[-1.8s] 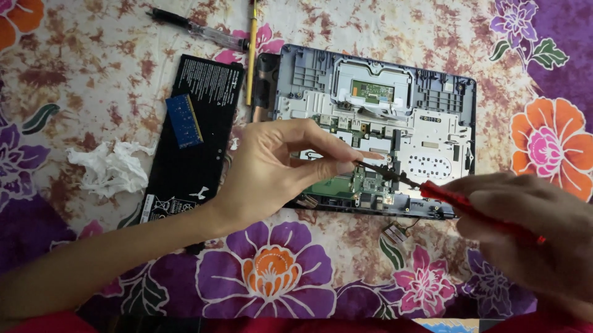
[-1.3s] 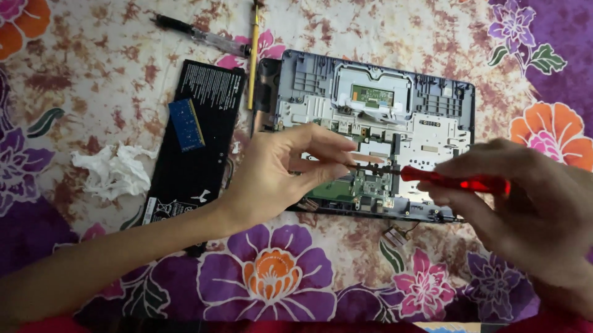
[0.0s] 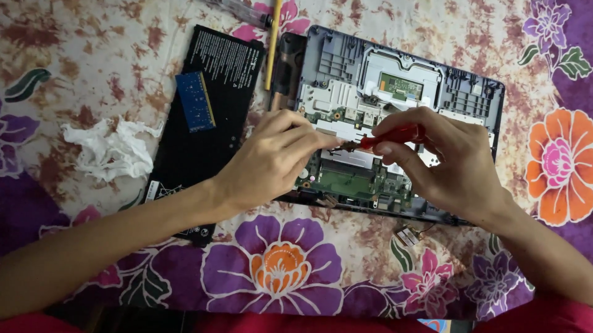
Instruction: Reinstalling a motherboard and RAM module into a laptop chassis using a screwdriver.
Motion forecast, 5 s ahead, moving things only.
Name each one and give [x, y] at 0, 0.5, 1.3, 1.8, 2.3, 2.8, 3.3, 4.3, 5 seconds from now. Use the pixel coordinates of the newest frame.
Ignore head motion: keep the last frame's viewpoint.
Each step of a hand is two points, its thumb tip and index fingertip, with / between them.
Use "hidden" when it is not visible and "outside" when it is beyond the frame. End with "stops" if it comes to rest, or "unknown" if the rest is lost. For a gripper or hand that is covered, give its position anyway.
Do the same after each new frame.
red-handled screwdriver: [380, 141] [379, 142] [382, 141] [381, 157] [383, 153] [372, 143] [376, 155] hidden [360, 145]
left hand: [317, 151]/[335, 138] [342, 169]/[349, 115] [386, 159]/[430, 93] [380, 170]/[436, 110] [402, 180]/[439, 103] [382, 162]/[426, 83] [372, 170]/[417, 104] [366, 161]/[406, 100] [361, 164]/[407, 99]
right hand: [376, 151]/[381, 130] [359, 154]/[374, 141] [378, 150]/[388, 133] [394, 161]/[377, 143] [365, 169]/[379, 141] [389, 139]/[389, 135] [388, 162]/[390, 148] [395, 154]/[375, 140] [404, 161]/[370, 137]

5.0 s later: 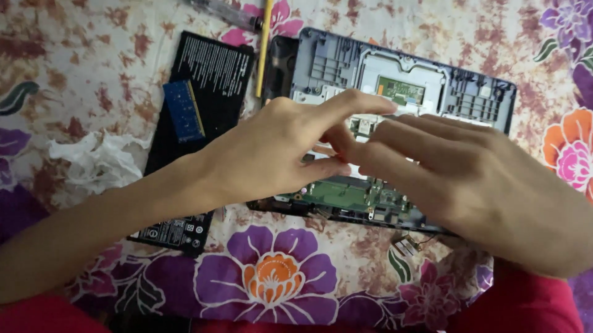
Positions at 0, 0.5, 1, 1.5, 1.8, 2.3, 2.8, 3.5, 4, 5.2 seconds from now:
red-handled screwdriver: [341, 160] [362, 164] [351, 161] [348, 156] [347, 155] [349, 155] [348, 154] [359, 153] hidden [363, 162]
left hand: [346, 176]/[389, 112] [351, 179]/[392, 114] [348, 179]/[387, 114] [350, 174]/[391, 116] [349, 172]/[390, 110] [348, 174]/[390, 107] [347, 173]/[390, 104] [362, 176]/[391, 108] [356, 178]/[395, 115] [364, 187]/[400, 113]
right hand: [388, 176]/[348, 153] [362, 179]/[390, 166] [399, 169]/[348, 137] [395, 170]/[361, 147] [395, 170]/[360, 144] [396, 171]/[360, 145] [397, 172]/[356, 140] [348, 167]/[354, 131] [389, 167]/[366, 163] [353, 167]/[355, 136]

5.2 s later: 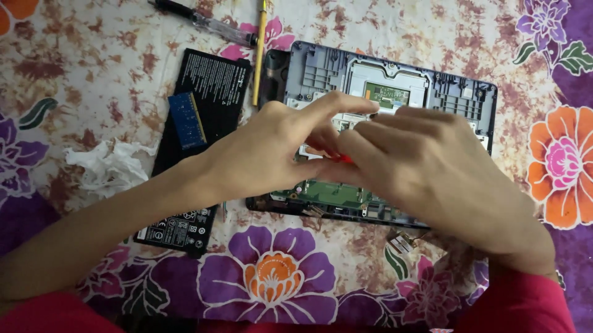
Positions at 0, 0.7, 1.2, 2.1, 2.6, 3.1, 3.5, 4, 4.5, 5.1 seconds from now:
red-handled screwdriver: [345, 158] [331, 159] [333, 159] [338, 158] [339, 155] hidden hidden hidden hidden [533, 147]
left hand: [348, 182]/[373, 112] [344, 176]/[371, 113] [338, 170]/[371, 109] [340, 177]/[370, 116] [340, 168]/[370, 110] [333, 158]/[366, 110] [328, 162]/[365, 112] [338, 171]/[367, 118] [339, 176]/[372, 122] [316, 154]/[341, 107]
right hand: [337, 164]/[336, 135] [324, 173]/[348, 153] [366, 157]/[323, 141] [338, 170]/[340, 146] [344, 164]/[341, 141] [358, 161]/[347, 162] [360, 158]/[351, 159] [350, 148]/[355, 149] [354, 169]/[339, 150] outside/[549, 135]

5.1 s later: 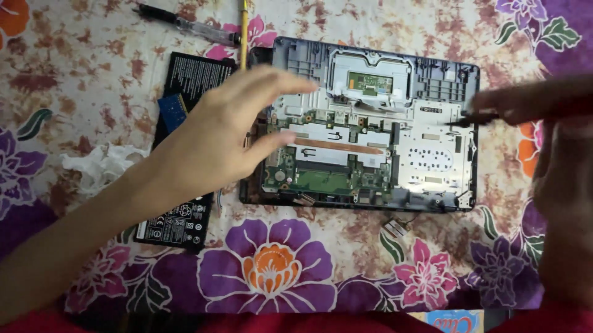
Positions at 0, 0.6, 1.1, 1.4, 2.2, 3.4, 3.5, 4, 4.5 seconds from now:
red-handled screwdriver: [496, 113] [411, 146] [416, 147] [417, 147] [422, 144] [206, 125] stops
blue RAM module: [173, 116] [173, 116] [173, 116] [173, 116] [173, 116] [165, 123] [162, 126] [171, 122] [374, 141]
left hand: [295, 140]/[313, 92] [262, 204]/[299, 125] [265, 197]/[295, 114] [267, 198]/[298, 113] [267, 185]/[302, 104] [181, 154]/[150, 98] [175, 146]/[148, 108] [162, 131]/[156, 123] [376, 160]/[366, 146]
right hand: [588, 110]/[512, 101] [396, 195]/[397, 114] [403, 188]/[399, 113] [406, 187]/[399, 114] [408, 187]/[404, 117] [217, 127]/[176, 137] [213, 132]/[170, 131] [203, 150]/[201, 117] [393, 155]/[434, 135]

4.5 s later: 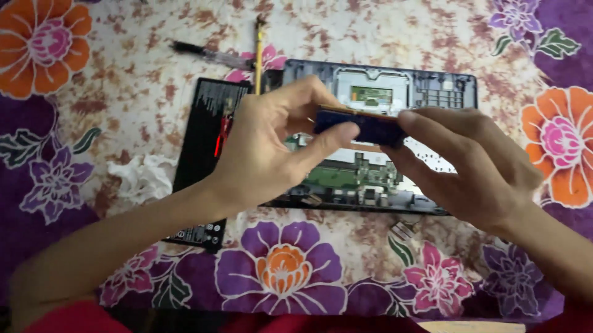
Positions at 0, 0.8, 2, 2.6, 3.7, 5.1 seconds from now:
blue RAM module: [359, 128] [397, 153] [353, 154] [342, 152] [327, 175] [329, 171]
left hand: [353, 134]/[347, 126] [373, 141]/[382, 131] [339, 169]/[335, 132] [311, 138]/[319, 135] [307, 187]/[304, 160] [312, 178]/[303, 156]
right hand: [380, 142]/[407, 118] [413, 167]/[441, 143] [372, 171]/[380, 138] [400, 163]/[371, 154] [347, 196]/[345, 194] [348, 191]/[349, 191]

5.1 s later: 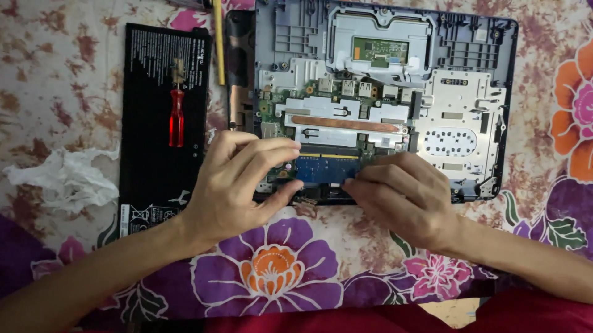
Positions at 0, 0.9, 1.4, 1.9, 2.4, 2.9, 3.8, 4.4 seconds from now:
blue RAM module: [328, 168] [333, 185] [342, 205] [329, 171] [329, 168] stops
left hand: [306, 180]/[293, 151] [316, 208]/[310, 176] [343, 213]/[355, 175] [307, 199]/[302, 171] [305, 185]/[300, 156] [300, 181]/[299, 151] [305, 181]/[300, 142] [304, 180]/[302, 143]
right hand: [350, 189]/[351, 190] [351, 208]/[363, 206] [364, 199]/[364, 208] [359, 190]/[356, 187] [357, 182]/[353, 180] [358, 183]/[350, 176] [356, 186]/[370, 157] [355, 184]/[361, 152]

